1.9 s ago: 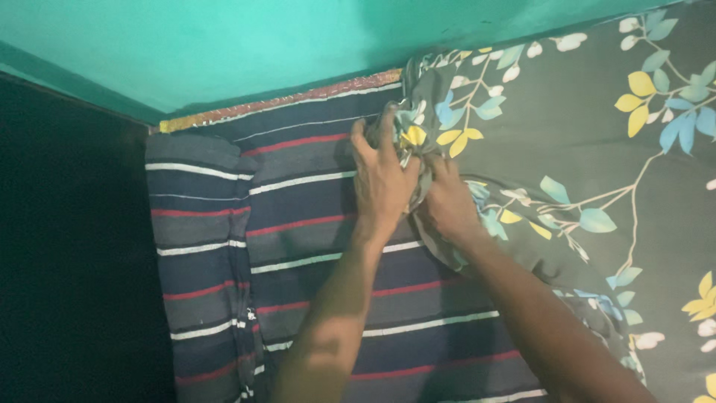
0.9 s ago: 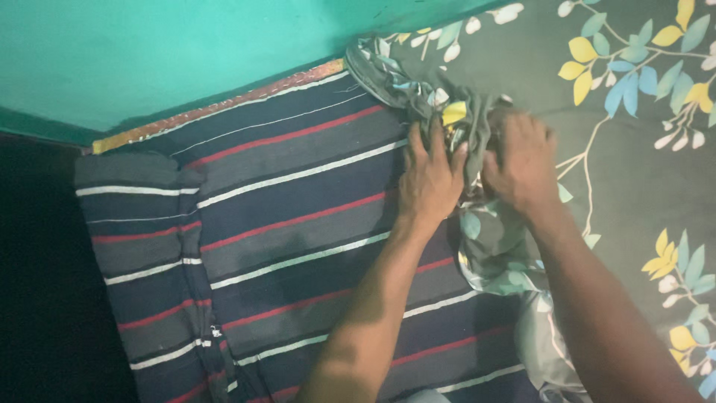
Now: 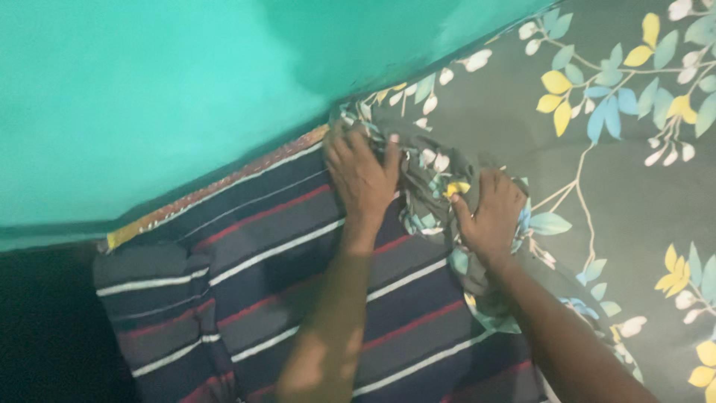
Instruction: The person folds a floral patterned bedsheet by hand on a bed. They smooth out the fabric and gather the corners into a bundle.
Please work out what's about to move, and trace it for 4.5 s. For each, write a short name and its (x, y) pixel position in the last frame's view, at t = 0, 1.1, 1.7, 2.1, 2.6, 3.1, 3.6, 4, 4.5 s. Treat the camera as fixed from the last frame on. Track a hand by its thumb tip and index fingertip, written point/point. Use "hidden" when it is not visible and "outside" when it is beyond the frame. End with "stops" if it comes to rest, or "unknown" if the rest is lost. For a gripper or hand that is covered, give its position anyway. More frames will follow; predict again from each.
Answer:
grey floral bedsheet: (565, 179) (629, 136) (608, 158) (594, 169) (577, 172) (583, 172) (590, 165) stops
left hand: (396, 141)/(359, 128) (397, 122)/(370, 97) (391, 126)/(381, 116) (386, 92)/(367, 78) (404, 106)/(375, 112) (390, 98)/(378, 115) (413, 91)/(389, 123) (415, 92)/(388, 110) (420, 95)/(397, 96)

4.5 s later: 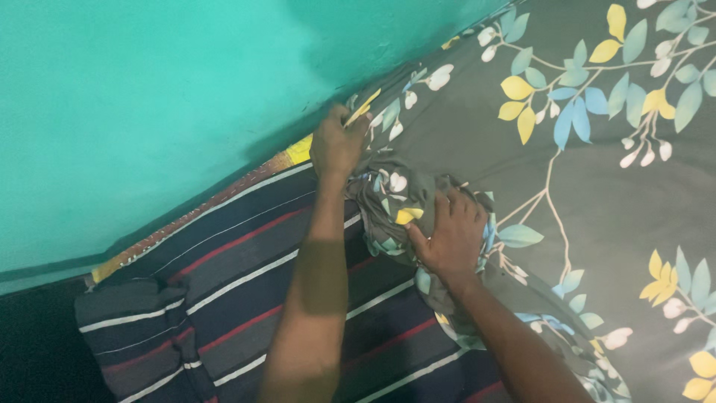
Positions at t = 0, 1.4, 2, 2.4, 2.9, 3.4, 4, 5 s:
grey floral bedsheet: (548, 179) (569, 183) (574, 199) (591, 212) (637, 214) (663, 189) (643, 158) (653, 121)
left hand: (370, 115)/(350, 117) (393, 137)/(386, 117) (438, 238)/(403, 159) (427, 239)/(407, 160) (488, 188)/(464, 158) (547, 202)/(506, 158) (546, 193)/(488, 145) (477, 75)/(443, 46)
right hand: (408, 226)/(438, 191) (408, 227)/(440, 191) (400, 247)/(437, 195) (476, 326)/(486, 278) (585, 286)/(596, 250) (607, 248)/(632, 209) (541, 184)/(590, 157) (550, 187)/(588, 168)

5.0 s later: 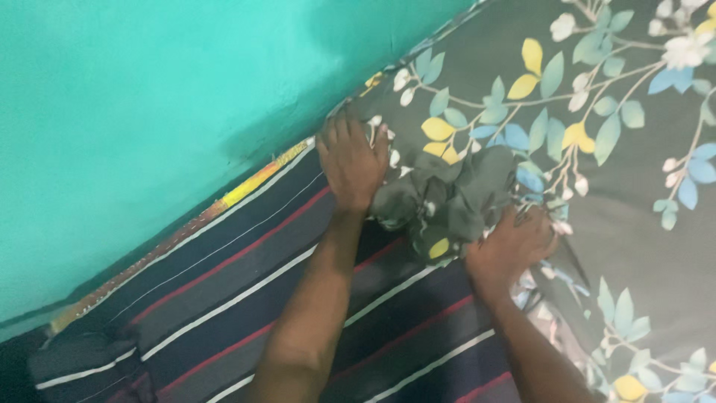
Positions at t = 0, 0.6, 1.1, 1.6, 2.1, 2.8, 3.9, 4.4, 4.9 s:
grey floral bedsheet: (554, 168) (599, 149) (601, 148) (581, 164) (561, 183) (557, 189) (576, 190) (573, 196) (588, 204)
left hand: (385, 126)/(348, 99) (388, 124)/(357, 103) (383, 123)/(359, 104) (382, 123)/(357, 101) (386, 126)/(358, 99) (377, 124)/(368, 114) (378, 123)/(370, 113) (388, 138)/(369, 98) (380, 142)/(369, 110)

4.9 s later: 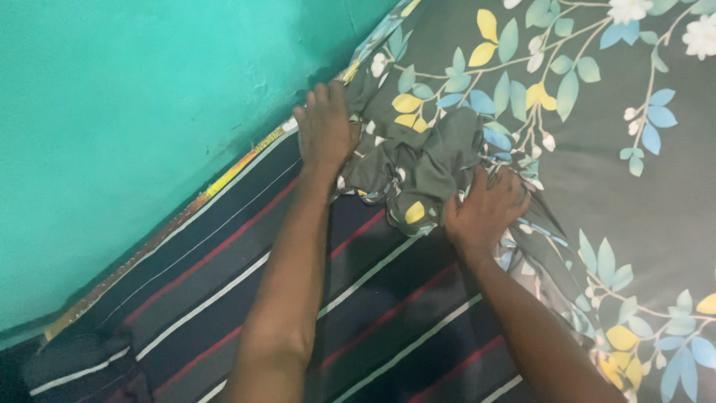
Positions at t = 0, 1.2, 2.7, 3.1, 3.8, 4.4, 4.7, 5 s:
grey floral bedsheet: (554, 157) (574, 153) (644, 88) (619, 57) (586, 59) (586, 69) (594, 63) (593, 64)
left hand: (353, 119)/(339, 89) (405, 140)/(394, 139) (417, 114)/(387, 87) (416, 116)/(382, 94) (419, 131)/(386, 97) (420, 127)/(385, 95) (418, 127)/(385, 94) (420, 132)/(386, 98)
right hand: (451, 196)/(481, 164) (455, 199)/(482, 167) (562, 140)/(555, 129) (413, 70)/(408, 18) (411, 42)/(413, 16) (394, 46)/(413, 15) (396, 36)/(411, 18) outside

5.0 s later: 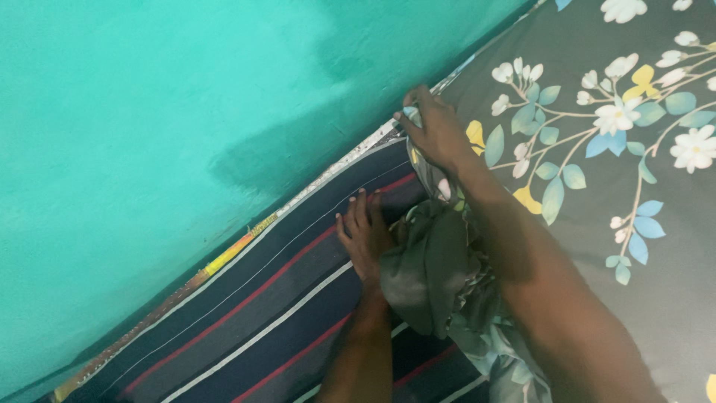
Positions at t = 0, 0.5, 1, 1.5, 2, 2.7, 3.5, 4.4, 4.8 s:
grey floral bedsheet: (571, 196) (555, 193) (557, 186) (554, 207) (555, 239) (603, 175) outside outside outside
left hand: (408, 227)/(375, 194) (405, 223)/(374, 192) (401, 217)/(373, 194) (401, 219)/(376, 195) (394, 218)/(379, 196) (408, 218)/(381, 199) stops
right hand: (398, 116)/(409, 102) (415, 78)/(430, 73) (455, 95)/(475, 78) (421, 225)/(449, 141) (413, 279)/(417, 234) (612, 184)/(608, 168) (623, 151)/(652, 141) (595, 152)/(614, 152) (601, 151)/(619, 132)

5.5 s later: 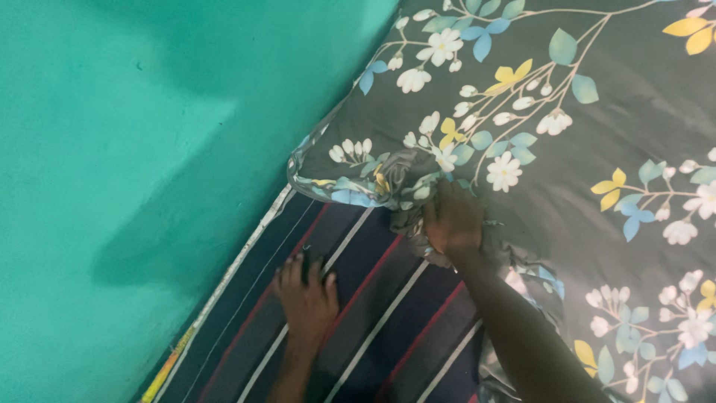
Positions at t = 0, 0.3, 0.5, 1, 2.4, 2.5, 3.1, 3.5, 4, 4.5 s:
grey floral bedsheet: (537, 179) (530, 174) (524, 184) (519, 177) (529, 176) (529, 175) (524, 175) stops
left hand: (329, 277)/(314, 260) (334, 167)/(312, 151) (330, 158)/(313, 151) (337, 164)/(308, 161) (331, 144)/(313, 134) (332, 155)/(312, 136) (372, 141)/(320, 142) (363, 126)/(350, 112) (390, 173)/(376, 156) (386, 148)/(379, 152)

